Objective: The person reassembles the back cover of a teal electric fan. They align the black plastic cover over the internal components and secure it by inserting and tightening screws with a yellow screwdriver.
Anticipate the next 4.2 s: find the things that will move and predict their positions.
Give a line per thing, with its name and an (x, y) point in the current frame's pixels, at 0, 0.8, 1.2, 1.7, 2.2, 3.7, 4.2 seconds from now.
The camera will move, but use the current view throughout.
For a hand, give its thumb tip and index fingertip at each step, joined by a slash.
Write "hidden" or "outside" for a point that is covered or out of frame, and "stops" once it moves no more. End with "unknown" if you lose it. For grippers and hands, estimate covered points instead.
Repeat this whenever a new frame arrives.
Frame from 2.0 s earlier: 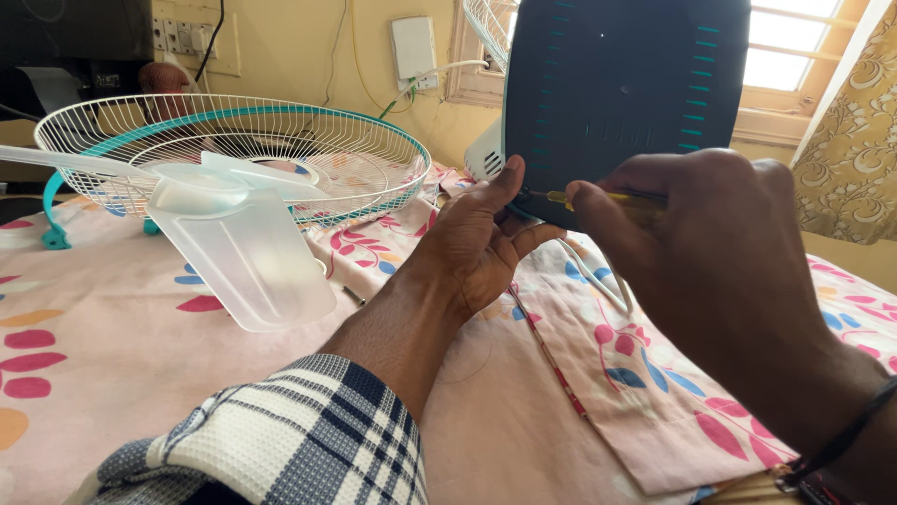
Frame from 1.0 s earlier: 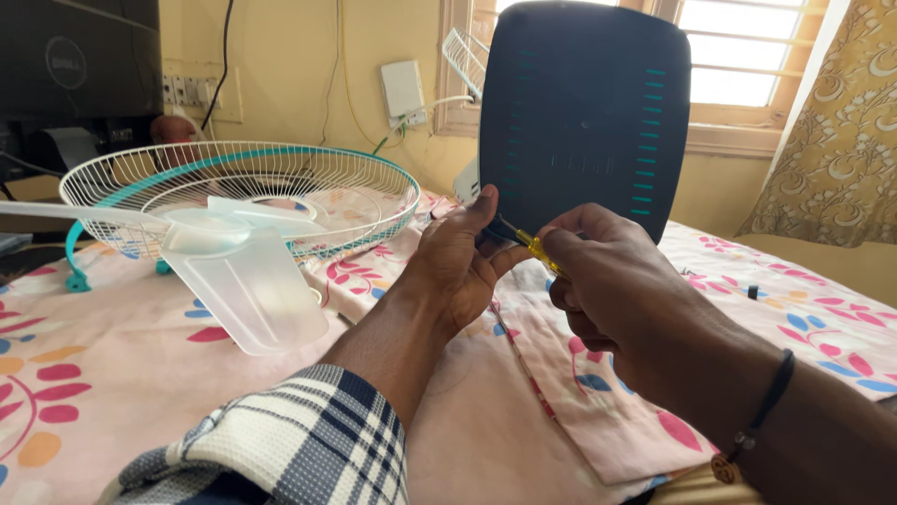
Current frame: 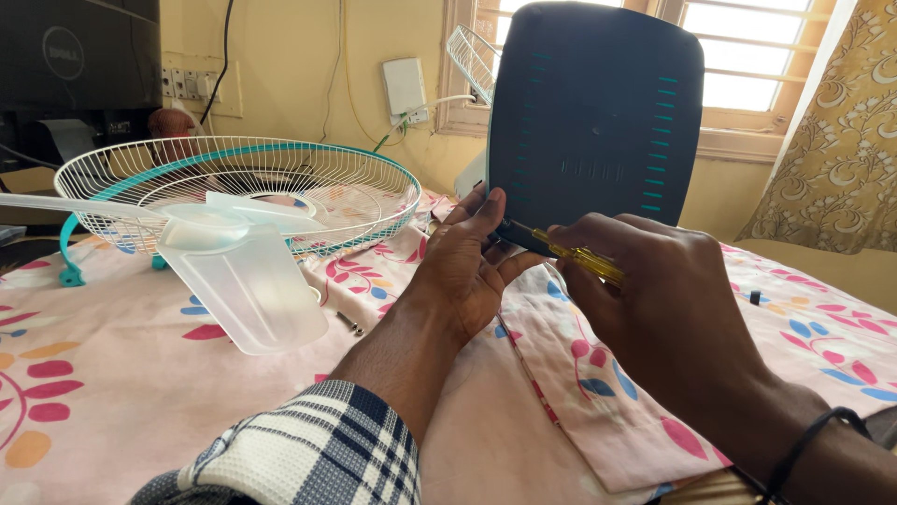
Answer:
yellow screwdriver: (577, 257) (570, 247) (564, 235) (564, 236) (576, 222) (569, 229) (560, 237)
right hand: (560, 263)/(560, 236) (553, 256)/(550, 228) (541, 234)/(542, 235) (555, 219)/(563, 223) (566, 234)/(577, 234) (535, 235)/(560, 235) (548, 220)/(568, 240)

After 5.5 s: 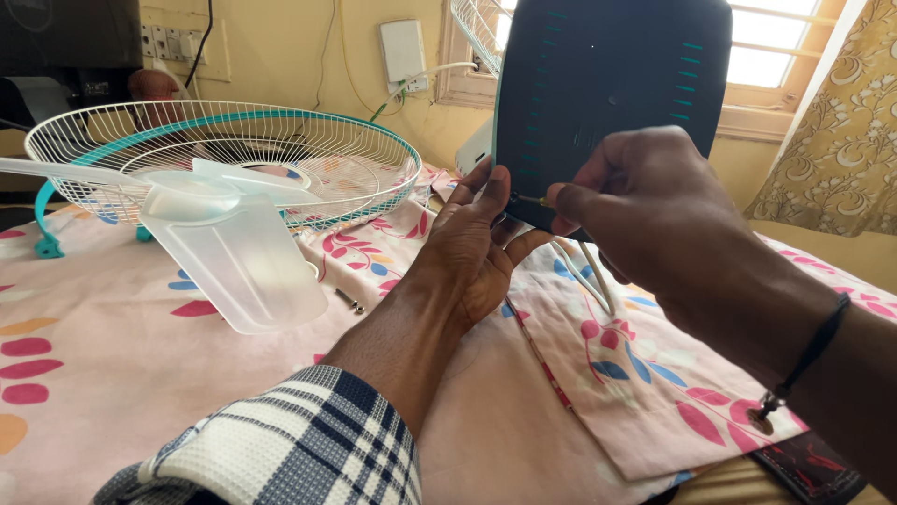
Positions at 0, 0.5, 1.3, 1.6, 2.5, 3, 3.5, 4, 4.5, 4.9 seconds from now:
yellow screwdriver: (577, 208) (579, 212) (589, 206) (582, 209) (587, 219) (587, 209) (578, 230) (588, 228) (586, 212) (589, 227)
teal electric fan with black base cover: (611, 95) (611, 102) (619, 104) (615, 109) (622, 114) (618, 110) (611, 103) (618, 107) stops
right hand: (547, 192)/(570, 219) (557, 201)/(571, 208) (562, 210)/(563, 208) (550, 203)/(566, 218) (562, 215)/(579, 226) (555, 201)/(563, 214) (558, 194)/(558, 226) (575, 199)/(582, 217) (552, 213)/(562, 231) (562, 194)/(571, 220)

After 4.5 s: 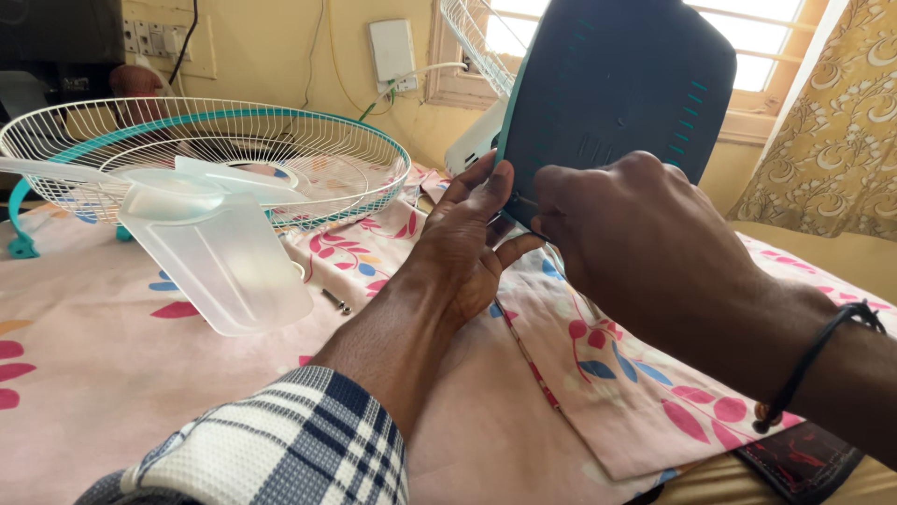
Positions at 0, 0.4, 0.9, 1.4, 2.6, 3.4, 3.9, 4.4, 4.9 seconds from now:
yellow screwdriver: (577, 213) (581, 229) (596, 229) (584, 210) (592, 225) stops
right hand: (544, 214)/(554, 232) (554, 196)/(563, 221) (573, 221)/(582, 222) (561, 203)/(560, 211) (567, 232)/(560, 210) (574, 200)/(578, 213) (562, 225)/(559, 219) (555, 208)/(553, 217) (577, 192)/(584, 210)

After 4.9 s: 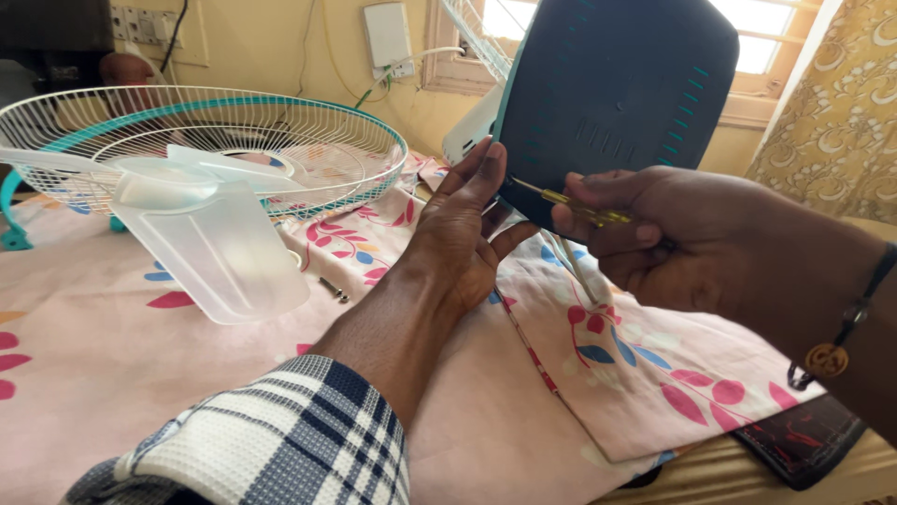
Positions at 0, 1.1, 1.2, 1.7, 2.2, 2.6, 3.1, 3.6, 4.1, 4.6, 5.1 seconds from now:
right hand: (576, 178)/(583, 196) (560, 185)/(568, 197) (575, 186)/(579, 200) (565, 202)/(579, 216) (563, 200)/(570, 208) (553, 193)/(561, 200) (572, 176)/(563, 187) (569, 200)/(561, 192) (548, 191)/(549, 207) (597, 191)/(590, 209) (574, 200)/(573, 193)

